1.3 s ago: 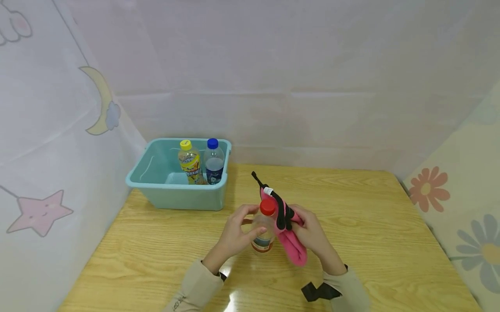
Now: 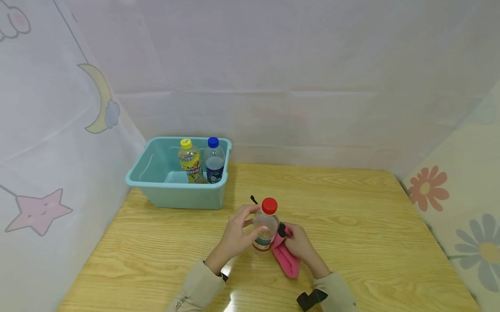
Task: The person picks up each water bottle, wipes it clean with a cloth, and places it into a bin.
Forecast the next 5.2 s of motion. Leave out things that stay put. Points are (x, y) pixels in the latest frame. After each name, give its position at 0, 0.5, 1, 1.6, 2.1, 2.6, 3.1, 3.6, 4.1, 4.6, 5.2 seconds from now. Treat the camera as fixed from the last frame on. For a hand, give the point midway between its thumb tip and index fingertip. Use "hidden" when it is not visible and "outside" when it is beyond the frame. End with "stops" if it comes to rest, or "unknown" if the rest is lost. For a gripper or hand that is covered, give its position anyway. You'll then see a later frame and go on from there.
pink cloth with black trim: (284, 249) (284, 250) (287, 254) (294, 238) (291, 227) (290, 228) (289, 230) (289, 239) (286, 250) (287, 252) (291, 248)
right hand: (286, 234) (286, 237) (287, 238) (299, 227) (297, 217) (294, 218) (293, 220) (291, 227) (288, 235) (288, 236) (293, 234)

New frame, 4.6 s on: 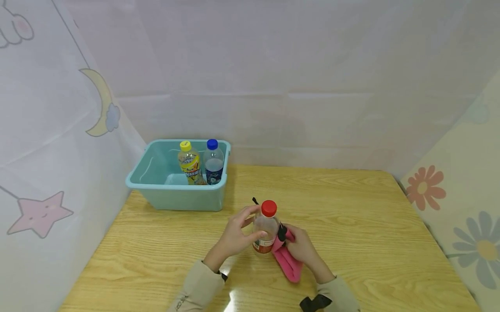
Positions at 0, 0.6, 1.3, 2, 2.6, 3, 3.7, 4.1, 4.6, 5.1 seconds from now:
clear bottle with red cap: (266, 228) (265, 229) (266, 229) (266, 229) (266, 230) (265, 230) (253, 229) (238, 228) (221, 227) (208, 225)
pink cloth with black trim: (286, 252) (289, 248) (291, 233) (288, 241) (292, 244) (313, 249) (315, 256) stops
left hand: (270, 221) (269, 220) (268, 221) (268, 221) (268, 222) (266, 223) (254, 222) (238, 222) (220, 221) (204, 220)
right hand: (287, 236) (291, 234) (298, 223) (291, 229) (298, 234) (319, 238) (315, 255) (305, 255) (267, 213) (244, 193)

